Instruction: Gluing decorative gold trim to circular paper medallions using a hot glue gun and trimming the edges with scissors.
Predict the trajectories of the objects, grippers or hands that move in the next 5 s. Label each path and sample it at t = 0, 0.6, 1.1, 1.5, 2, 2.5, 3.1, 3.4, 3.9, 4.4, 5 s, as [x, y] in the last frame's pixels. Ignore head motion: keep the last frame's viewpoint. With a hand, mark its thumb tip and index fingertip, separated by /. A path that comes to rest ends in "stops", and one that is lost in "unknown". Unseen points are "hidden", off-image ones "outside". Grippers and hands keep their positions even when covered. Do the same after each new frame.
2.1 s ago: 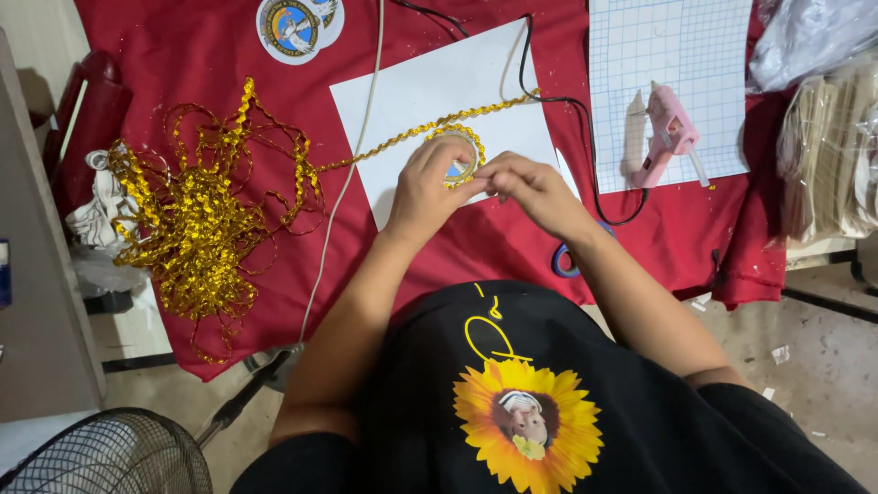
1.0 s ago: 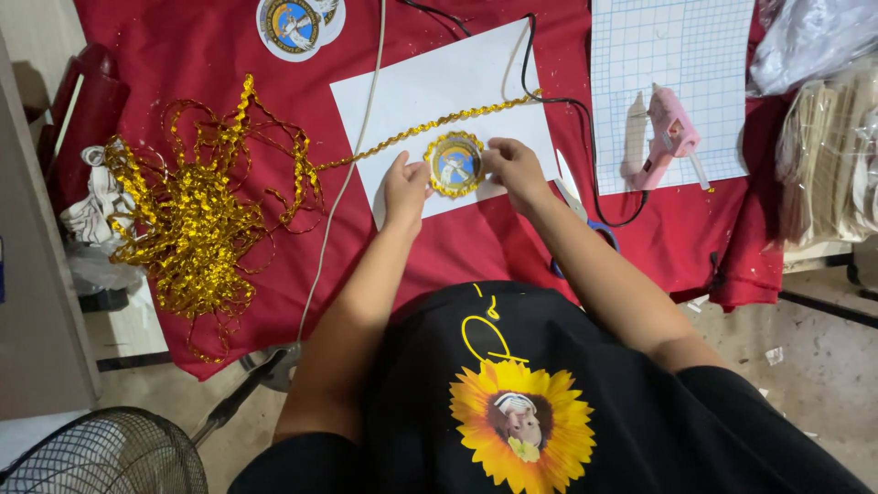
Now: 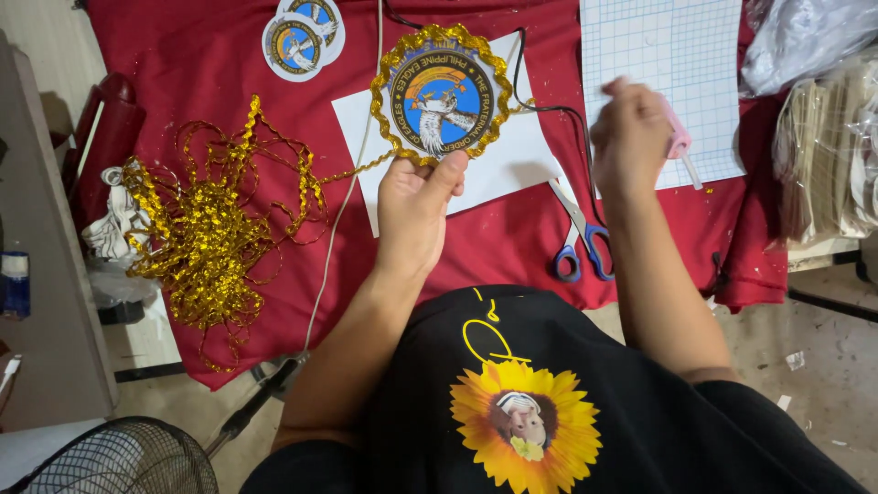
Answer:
gold-trimmed paper medallion: [442, 99] [477, 122] [435, 99] [433, 111] [462, 211] [506, 256] [424, 105] [430, 115] [439, 117] stops
blue-handled scissors: [578, 229] [578, 229] [578, 229] [588, 230] [597, 240] [659, 257] [577, 218] [559, 197] [558, 186] [553, 178] [549, 175]
left hand: [456, 160]/[447, 146] [480, 171]/[478, 160] [452, 154]/[458, 158] [470, 163]/[470, 163] [466, 180]/[466, 155] [511, 232]/[506, 211] [460, 172]/[464, 179] [470, 179]/[472, 158] [481, 183]/[459, 200] [488, 169]/[491, 164] [482, 168]/[486, 166]
right hand: [629, 82]/[618, 94] [528, 154]/[529, 161] [641, 176]/[631, 185] [584, 252]/[599, 245] [595, 268]/[602, 244] [651, 306]/[613, 243] [561, 285]/[548, 215] [536, 240]/[567, 184] [519, 237]/[560, 175] [536, 216]/[563, 169] [540, 218]/[563, 169]

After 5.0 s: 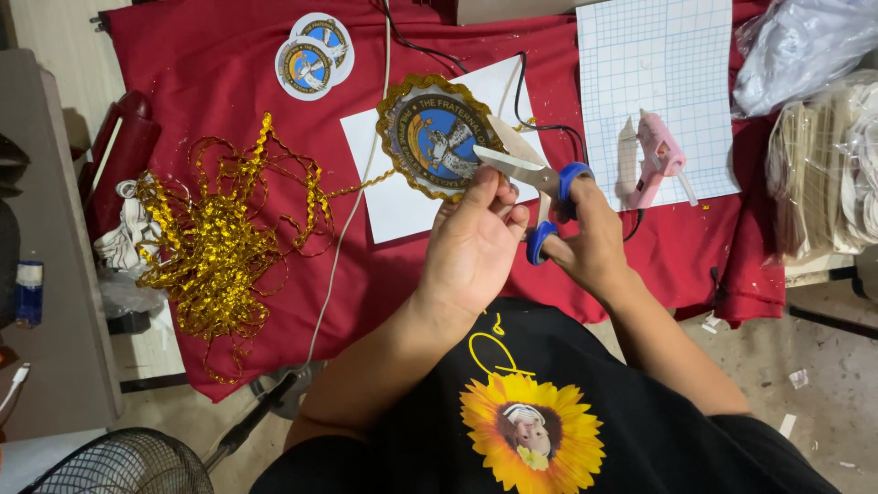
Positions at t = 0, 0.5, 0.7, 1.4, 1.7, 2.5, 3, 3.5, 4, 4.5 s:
gold-trimmed paper medallion: [439, 137] [439, 137] [444, 137] [441, 136] [440, 135] [439, 127] [436, 131] [476, 141] [495, 116] [394, 125]
blue-handled scissors: [545, 182] [552, 186] [547, 185] [545, 181] [545, 180] [568, 190] [558, 233] [558, 241] stops
left hand: [482, 180]/[486, 177] [483, 179]/[484, 179] [489, 183]/[491, 178] [487, 173]/[495, 173] [489, 175]/[487, 176] [477, 160]/[474, 165] [466, 157]/[463, 162] [496, 172]/[499, 163] [411, 142]/[423, 143] [361, 136]/[364, 145]
right hand: [541, 230]/[561, 183] [521, 243]/[556, 187] [528, 234]/[553, 186] [531, 231]/[548, 182] [529, 235]/[548, 181] [543, 229]/[574, 198] [580, 265]/[580, 239] [526, 141]/[518, 144] [539, 116]/[537, 130] [620, 85]/[610, 93]

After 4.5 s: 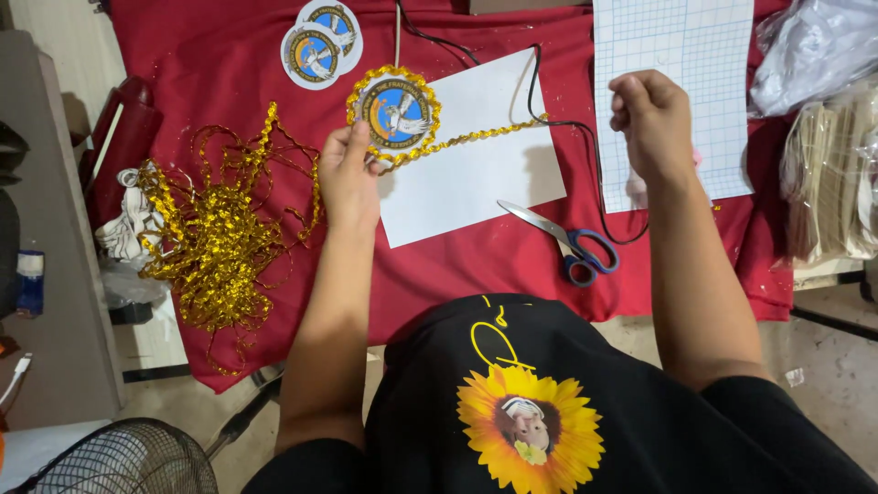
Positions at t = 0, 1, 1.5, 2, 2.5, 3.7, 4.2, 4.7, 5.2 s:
gold-trimmed paper medallion: [394, 114] [445, 109] [477, 127] [496, 139] [485, 155] [486, 168] [489, 173] [482, 158] [480, 168]
left hand: [360, 124]/[362, 133] [433, 146]/[430, 147] [466, 162]/[464, 152] [482, 171]/[482, 159] [446, 161]/[456, 162] [454, 174]/[461, 176] [459, 173]/[464, 175] [459, 175]/[465, 168] [456, 183]/[460, 178]
right hand: [624, 80]/[614, 88] [571, 101]/[568, 134] [568, 100]/[558, 128] [521, 92]/[519, 98] [577, 63]/[564, 76] [534, 98]/[532, 108] [502, 138]/[498, 141] [509, 123]/[501, 127] [570, 110]/[575, 120]

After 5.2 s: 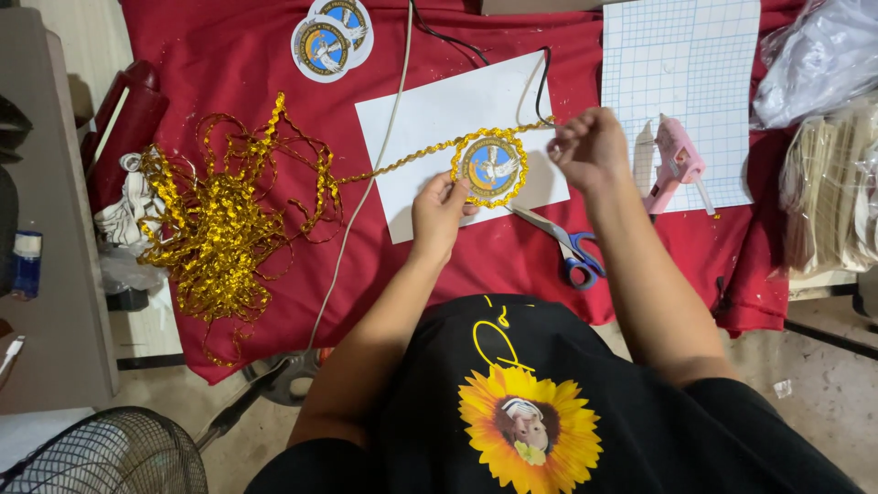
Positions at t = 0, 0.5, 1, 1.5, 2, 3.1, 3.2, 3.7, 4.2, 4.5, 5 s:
gold-trimmed paper medallion: [490, 167] [486, 165] [487, 162] [464, 167] [470, 156] outside hidden hidden hidden hidden hidden
round printed paper medallion: [321, 48] [321, 48] [321, 48] [321, 48] [321, 48] [321, 48] [321, 48] [348, 19] [423, 89] [501, 181] [501, 184]
pink hot glue gun: [679, 158] [679, 158] [679, 158] [679, 158] [679, 158] [679, 158] [679, 158] [679, 158] [679, 158] [679, 158] [747, 129]
tangled gold trim: [222, 237] [222, 237] [222, 237] [222, 237] [222, 237] [195, 229] [194, 233] [248, 231] stops
left hand: [465, 181]/[470, 176] [459, 172]/[460, 157] [465, 170]/[458, 158] [444, 177]/[445, 188] [448, 159]/[450, 166] [459, 119]/[453, 119] [450, 109]/[448, 108] [371, 51]/outside [392, 111]/[385, 97] [482, 181]/[473, 167] [485, 165]/[474, 162]
right hand: [583, 113]/[587, 123] [546, 131]/[538, 148] [514, 158]/[518, 173] [610, 126]/[599, 143] [561, 144]/[555, 157] outside outside [488, 157]/[492, 158] [557, 189]/[562, 190] [655, 202]/[665, 206] [704, 154]/[711, 146]

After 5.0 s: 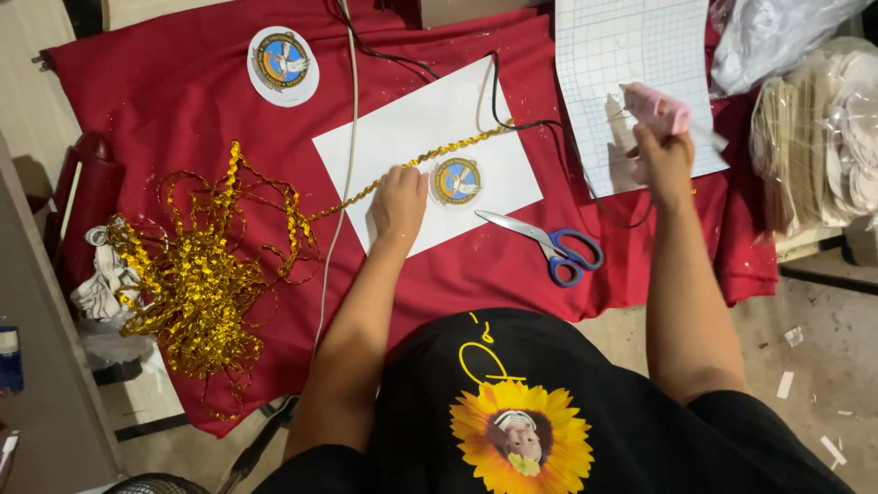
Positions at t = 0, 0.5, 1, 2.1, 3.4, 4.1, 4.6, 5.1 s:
round printed paper medallion: [457, 180] [457, 180] [457, 180] [457, 180] [442, 198] stops
pink hot glue gun: [657, 110] [678, 103] [673, 116] [739, 119] [446, 169] stops
tangled gold trim: [199, 295] [199, 295] [199, 295] [187, 316] [179, 315] stops
left hand: [426, 177]/[416, 175] [583, 170]/[591, 151] [579, 180]/[580, 166] [360, 203]/[371, 184] [443, 237]/[434, 204] [419, 235]/[431, 217] [425, 233]/[434, 214] [440, 219]/[443, 192]
right hand: [639, 127]/[646, 118] [662, 121]/[656, 119] [653, 145]/[673, 137] [811, 96]/[801, 83] [484, 169]/[490, 169] [473, 168]/[481, 166] [477, 168]/[488, 163] [477, 166]/[490, 162]

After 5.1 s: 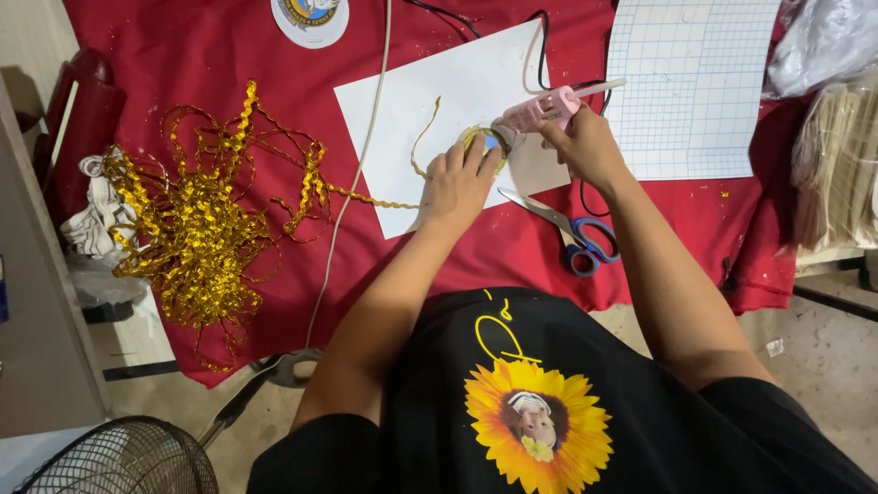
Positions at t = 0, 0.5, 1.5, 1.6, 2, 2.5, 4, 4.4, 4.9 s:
pink hot glue gun: [543, 111] [541, 110] [531, 107] [531, 107] [524, 107] [524, 105] [722, 112] [719, 128] [726, 127]
tangled gold trim: [202, 239] [202, 239] [202, 239] [202, 239] [202, 239] [202, 239] [202, 239] [215, 246] [220, 245]
left hand: [487, 176]/[496, 148] [486, 173]/[496, 148] [488, 175]/[496, 149] [487, 175]/[495, 150] [490, 177]/[495, 152] [489, 178]/[494, 152] [473, 164]/[469, 150] [441, 120]/[437, 117] [475, 119]/[478, 121]
right hand: [543, 124]/[555, 121] [538, 124]/[550, 113] [529, 119]/[543, 116] [528, 119]/[542, 113] [522, 120]/[535, 114] [522, 119]/[534, 112] [705, 128]/[712, 124] [684, 185]/[724, 162] [576, 166]/[570, 143]

